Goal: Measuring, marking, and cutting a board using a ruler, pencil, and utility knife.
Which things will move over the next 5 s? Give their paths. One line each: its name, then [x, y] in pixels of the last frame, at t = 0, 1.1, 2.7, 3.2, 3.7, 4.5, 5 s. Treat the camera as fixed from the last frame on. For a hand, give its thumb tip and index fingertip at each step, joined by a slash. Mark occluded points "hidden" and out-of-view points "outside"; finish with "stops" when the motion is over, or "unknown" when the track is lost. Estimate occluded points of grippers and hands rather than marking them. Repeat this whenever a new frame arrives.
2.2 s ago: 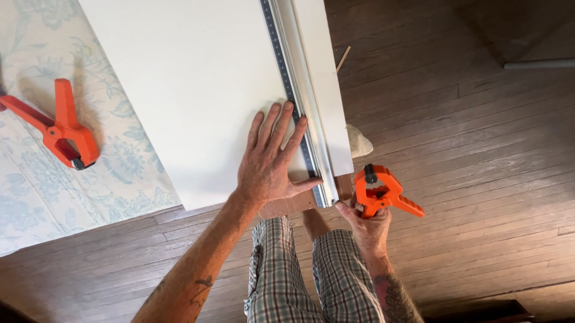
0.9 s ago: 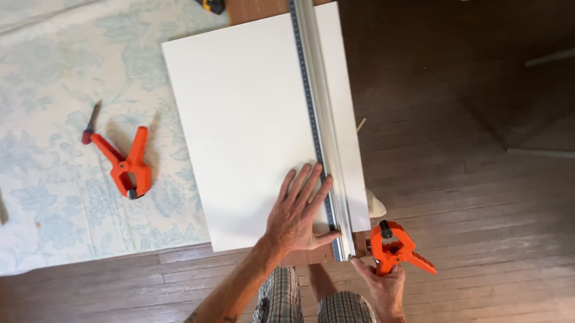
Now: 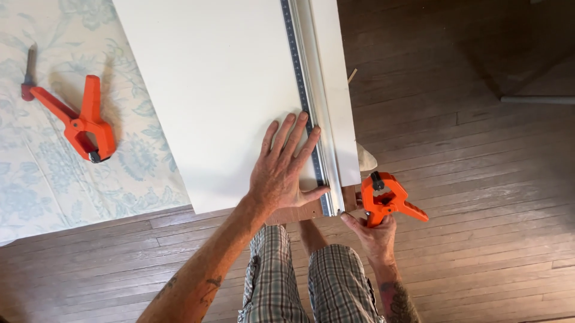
orange spring clamp: [387, 201] hidden hidden hidden [357, 274] [334, 216] [335, 214]

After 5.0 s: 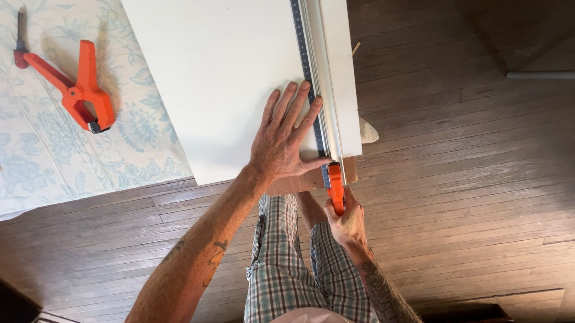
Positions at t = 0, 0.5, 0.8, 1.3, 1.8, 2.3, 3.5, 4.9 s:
orange spring clamp: [81, 92] [81, 92] [81, 92] [81, 92] [85, 107] outside outside hidden
left hand: [334, 162]/[323, 100] [333, 160]/[323, 100] [334, 162]/[324, 101] [332, 163]/[318, 103] [342, 119]/[329, 107] [331, 0]/outside outside outside
right hand: [328, 202]/[334, 199] [329, 203]/[333, 196] [329, 205]/[331, 197] [326, 88]/[326, 82] [70, 94]/[56, 91] outside outside unknown

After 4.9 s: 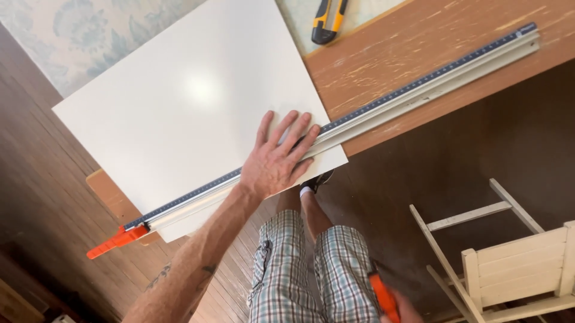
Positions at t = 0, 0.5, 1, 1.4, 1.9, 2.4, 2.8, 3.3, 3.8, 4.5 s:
orange spring clamp: hidden hidden [390, 294] [385, 180] [377, 143] [377, 143] [376, 142] [378, 147] stops
yellow and black utility knife: [330, 18] [330, 18] [330, 18] [330, 18] [330, 18] [330, 18] [330, 18] [330, 18] outside [292, 172]
left hand: [315, 158]/[321, 126] [314, 156]/[319, 126] [314, 157]/[318, 127] [313, 155]/[319, 126] [313, 153]/[319, 123] [314, 153]/[321, 124] [314, 154]/[321, 125] [313, 160]/[319, 126] [302, 151]/[314, 122] [289, 149]/[311, 127]

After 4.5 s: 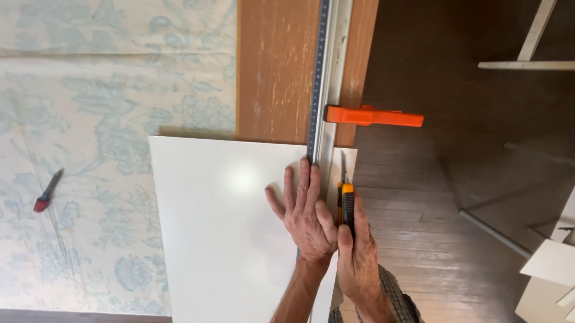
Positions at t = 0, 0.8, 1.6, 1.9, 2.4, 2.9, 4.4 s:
yellow and black utility knife: [347, 202] [333, 201] outside outside outside outside [336, 198]
left hand: [319, 204]/[314, 167] [313, 197]/[317, 170] [315, 187]/[320, 165] unknown
right hand: [348, 226]/[356, 195] [337, 227]/[345, 192] outside outside outside outside [335, 219]/[345, 191]

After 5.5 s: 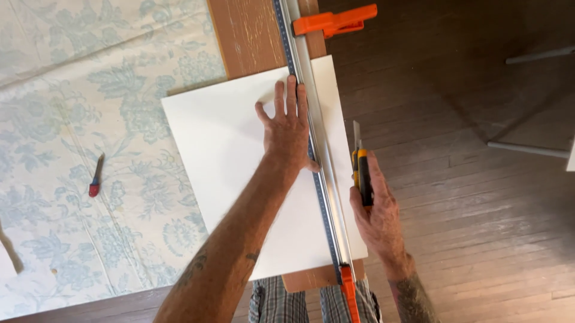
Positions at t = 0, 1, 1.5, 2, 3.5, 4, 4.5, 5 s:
yellow and black utility knife: [362, 170] [322, 103] [320, 103] [322, 109] [350, 245] [359, 284] [366, 297] [332, 126]
left hand: [315, 173]/[302, 91] [317, 172]/[303, 87] [320, 171]/[302, 86] [320, 172]/[302, 86] [317, 175]/[300, 93] [318, 175]/[293, 115] unknown
right hand: [354, 189]/[368, 156] [324, 122]/[323, 83] [322, 123]/[322, 83] [325, 133]/[326, 94] [350, 268]/[354, 236] [363, 313]/[365, 280] [369, 322]/[373, 288] [332, 147]/[338, 111]

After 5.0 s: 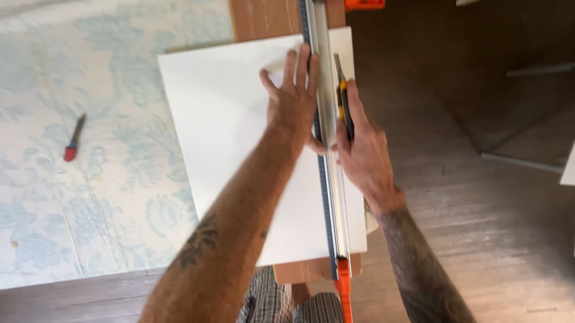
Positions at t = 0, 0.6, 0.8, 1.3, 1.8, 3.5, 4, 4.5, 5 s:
yellow and black utility knife: [344, 101] [336, 75] [336, 75] [334, 69] [332, 83] [348, 250] [352, 284] [367, 258] [335, 80]
right hand: [341, 126]/[352, 85] [333, 96]/[338, 51] [333, 96]/[338, 51] [335, 95]/[337, 50] [335, 109]/[340, 66] [349, 277]/[355, 245] [353, 314]/[358, 283] [362, 281]/[376, 246] [332, 100]/[342, 54]

